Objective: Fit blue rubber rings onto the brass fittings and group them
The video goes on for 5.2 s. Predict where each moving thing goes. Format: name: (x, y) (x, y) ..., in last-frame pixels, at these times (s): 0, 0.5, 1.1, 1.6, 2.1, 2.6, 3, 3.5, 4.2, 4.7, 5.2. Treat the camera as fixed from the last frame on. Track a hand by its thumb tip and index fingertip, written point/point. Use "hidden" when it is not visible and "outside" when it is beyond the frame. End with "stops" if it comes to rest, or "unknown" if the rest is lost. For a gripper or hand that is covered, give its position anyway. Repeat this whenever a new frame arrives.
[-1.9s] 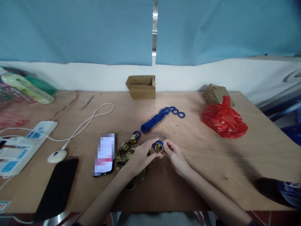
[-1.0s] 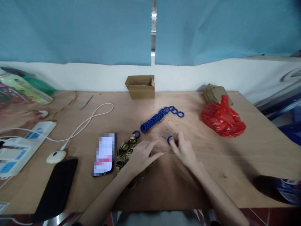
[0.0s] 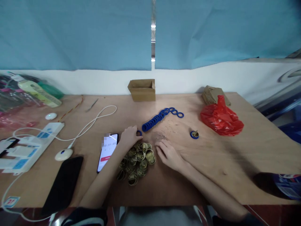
blue rubber ring: (139, 133) (139, 128) (148, 132) (159, 138) (159, 137) (159, 137) (160, 137) (160, 139) (160, 140) (158, 138) (157, 138)
brass fitting: (150, 154) (150, 154) (159, 139) (161, 141) (160, 141) (159, 141) (160, 139) (160, 140) (160, 143) (159, 140) (157, 141)
left hand: (141, 136)/(139, 132) (138, 131)/(138, 125) (146, 131)/(152, 128) (159, 142)/(159, 133) (160, 141)/(158, 135) (157, 140)/(159, 135) (157, 140)/(159, 136) (157, 141)/(159, 136) (155, 140)/(160, 138) (154, 138)/(157, 138) (154, 136)/(157, 136)
right hand: (158, 148)/(155, 148) (148, 158)/(146, 152) (159, 143)/(157, 135) (163, 144)/(157, 133) (163, 145)/(159, 132) (163, 142)/(161, 132) (165, 140)/(160, 133) (164, 141)/(159, 135) (164, 140)/(160, 135) (161, 142)/(158, 138) (162, 141)/(159, 140)

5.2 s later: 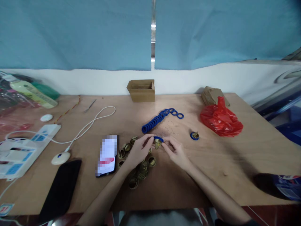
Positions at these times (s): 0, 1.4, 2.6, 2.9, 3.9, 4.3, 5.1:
left hand: (154, 139)/(157, 138) (159, 146)/(157, 137) stops
right hand: (162, 144)/(160, 142) (169, 134)/(173, 134) (172, 136)/(174, 137) (173, 137)/(173, 139) (172, 135)/(174, 138) (168, 141)/(172, 139) (169, 143)/(172, 142)

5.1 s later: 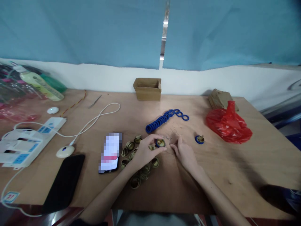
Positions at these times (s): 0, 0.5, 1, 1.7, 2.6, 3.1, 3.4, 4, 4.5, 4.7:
blue rubber ring: (160, 144) (160, 143) (160, 143) (161, 145) (162, 148) stops
brass fitting: (161, 143) (161, 143) (160, 143) (162, 144) (162, 148) (163, 147) stops
left hand: (165, 148)/(163, 140) (165, 148)/(163, 140) (164, 148)/(163, 140) (165, 151)/(164, 139) (168, 155)/(166, 143) (168, 155)/(167, 143) (168, 156)/(167, 144) (168, 156)/(167, 144) (167, 153)/(167, 143) (167, 153)/(169, 143)
right hand: (173, 144)/(176, 144) (173, 144)/(175, 144) (173, 146)/(175, 148) (170, 146)/(170, 147) (166, 149)/(169, 151) (170, 146)/(170, 149) (170, 146)/(170, 150) (166, 151)/(169, 152) stops

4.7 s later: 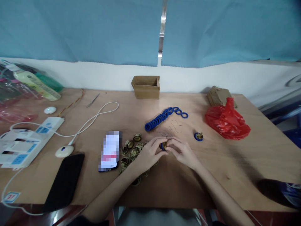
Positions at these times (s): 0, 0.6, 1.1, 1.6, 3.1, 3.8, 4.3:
blue rubber ring: (163, 146) (162, 145) (163, 145) (164, 146) (163, 145) (203, 146) (210, 146)
brass fitting: (164, 145) (163, 144) (162, 144) (164, 146) (165, 145) (205, 145) (211, 145)
left hand: (166, 151)/(168, 141) (161, 147)/(168, 140) (161, 147)/(167, 140) (163, 148)/(168, 142) (165, 151)/(167, 134) (164, 157)/(166, 156) (150, 131)/(147, 127)
right hand: (167, 147)/(166, 149) (168, 148)/(163, 145) (167, 149)/(162, 145) (169, 145)/(168, 139) (167, 147)/(165, 147) (205, 143)/(209, 148) (181, 142)/(180, 142)

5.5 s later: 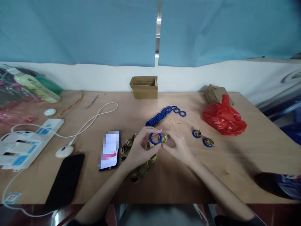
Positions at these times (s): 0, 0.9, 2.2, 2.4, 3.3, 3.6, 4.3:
blue rubber ring: (156, 138) (163, 139) stops
brass fitting: (163, 137) (163, 139) (164, 141) (164, 142) (164, 142) (164, 141) (167, 142)
left hand: (159, 143)/(158, 135) (164, 144)/(165, 134) (160, 141)/(163, 135) (159, 140)/(162, 136) (160, 142)/(163, 137) (162, 144)/(163, 136) (162, 147)/(164, 140)
right hand: (161, 142)/(160, 135) (168, 144)/(163, 135) (169, 144)/(164, 135) (169, 144)/(163, 135) (169, 141)/(166, 135) (168, 142)/(164, 136) (173, 142)/(169, 134)

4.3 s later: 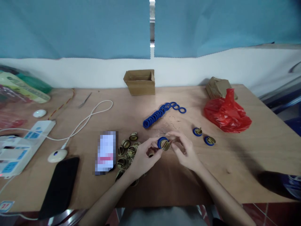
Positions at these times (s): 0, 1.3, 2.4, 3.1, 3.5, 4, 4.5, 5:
blue rubber ring: (162, 143) (193, 135) (155, 144) (153, 140) (153, 140) (155, 141) (156, 144) (155, 146)
brass fitting: (165, 144) (195, 135) (155, 144) (152, 140) (152, 140) (154, 141) (157, 143) (157, 146)
left hand: (161, 150)/(162, 142) (166, 159)/(169, 158) (160, 148)/(156, 136) (158, 146)/(153, 132) (159, 146)/(154, 133) (160, 147)/(155, 134) (163, 150)/(159, 137) (158, 150)/(154, 136)
right hand: (172, 144)/(168, 136) (195, 131)/(197, 132) (169, 136)/(171, 136) (172, 143)/(165, 141) (172, 142)/(167, 143) (171, 142)/(167, 142) (168, 142)/(168, 144) (170, 142)/(169, 146)

